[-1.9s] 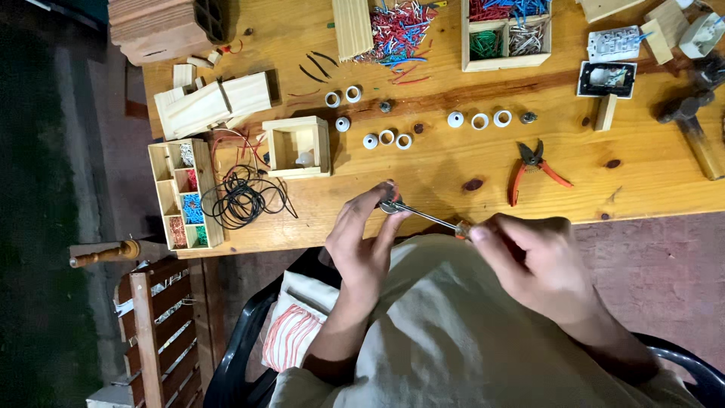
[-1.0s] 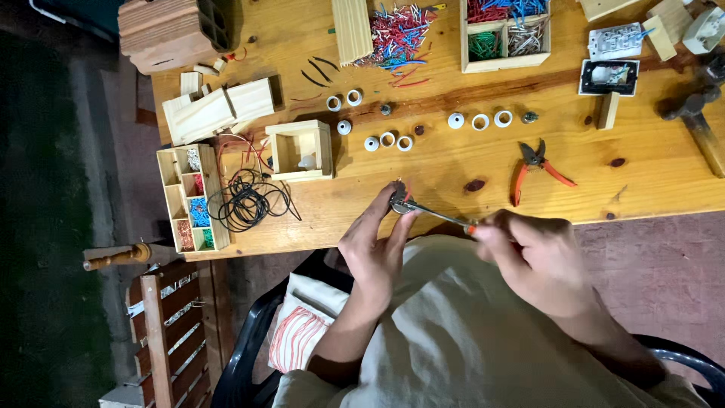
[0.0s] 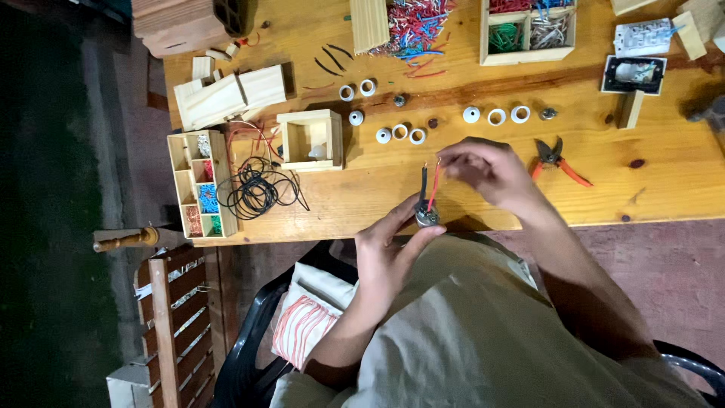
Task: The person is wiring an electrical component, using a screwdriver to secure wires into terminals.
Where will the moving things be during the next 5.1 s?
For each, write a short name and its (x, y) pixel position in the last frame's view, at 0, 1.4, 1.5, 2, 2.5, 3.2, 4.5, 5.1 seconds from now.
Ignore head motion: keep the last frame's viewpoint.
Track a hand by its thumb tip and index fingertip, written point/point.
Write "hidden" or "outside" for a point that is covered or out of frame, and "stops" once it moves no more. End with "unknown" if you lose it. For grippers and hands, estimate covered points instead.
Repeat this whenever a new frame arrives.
lamp socket with red and black wires: (426, 213) (444, 226) (444, 226) (440, 222) (445, 230) (445, 244) (444, 238) (442, 231)
left hand: (443, 231)/(422, 195) (453, 240)/(446, 194) (449, 239)/(444, 196) (444, 236)/(437, 195) (456, 248)/(435, 202) (455, 253)/(413, 221) (457, 257)/(422, 225) (450, 248)/(408, 236)
right hand: (446, 166)/(443, 157) (460, 218)/(451, 213) (459, 217)/(449, 212) (457, 212)/(443, 203) (464, 227)/(455, 232) (464, 250)/(470, 249) (470, 242)/(470, 240) (470, 227)/(465, 228)

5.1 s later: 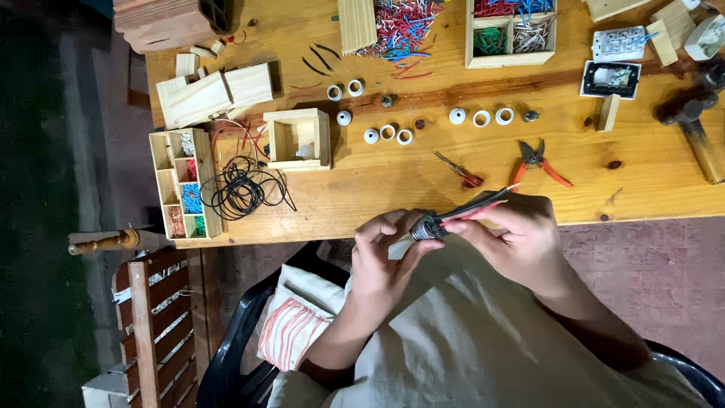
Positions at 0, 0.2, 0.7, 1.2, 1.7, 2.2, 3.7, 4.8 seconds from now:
left hand: (438, 243)/(396, 231) (442, 244)/(396, 229) (445, 241)/(397, 216) (445, 238)/(397, 208) (446, 242)/(403, 211) (447, 241)/(426, 195) (433, 230)/(443, 225) (434, 229)/(440, 221)
right hand: (457, 222)/(453, 223) (458, 226)/(460, 227) (448, 229)/(455, 221) (458, 213)/(468, 211) (456, 216)/(461, 216) (451, 209)/(463, 211) (434, 224)/(435, 222) (435, 214)/(443, 224)

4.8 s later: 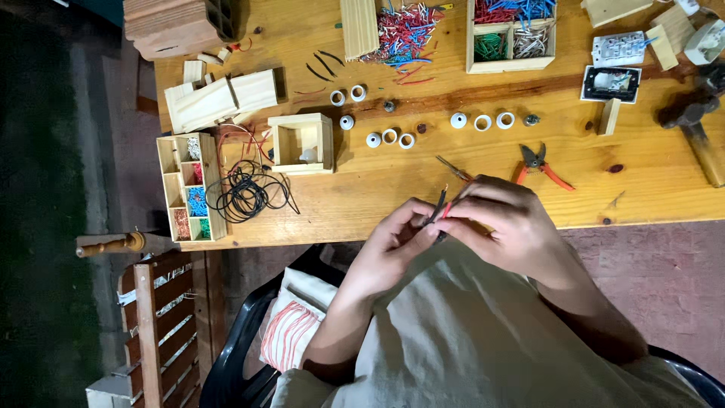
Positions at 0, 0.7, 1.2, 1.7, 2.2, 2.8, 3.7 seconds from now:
orange-handled screwdriver: (459, 172) (462, 156) (458, 262) (460, 245) (484, 237) (509, 234) (510, 231)
lamp socket with red and black wires: (436, 230) (380, 210) (365, 210) (384, 214) (397, 219) (409, 234) (407, 242)
left hand: (436, 229)/(442, 222) (368, 203)/(372, 201) (347, 212)/(351, 209) (371, 221)/(369, 216) (386, 227)/(388, 219) (413, 250)/(404, 232) (404, 256)/(384, 236)
right hand: (436, 214)/(445, 224) (463, 164)/(465, 159) (471, 265)/(463, 246) (473, 245)/(462, 236) (495, 240)/(557, 253) (542, 245)/(571, 235) (550, 245)/(538, 226)

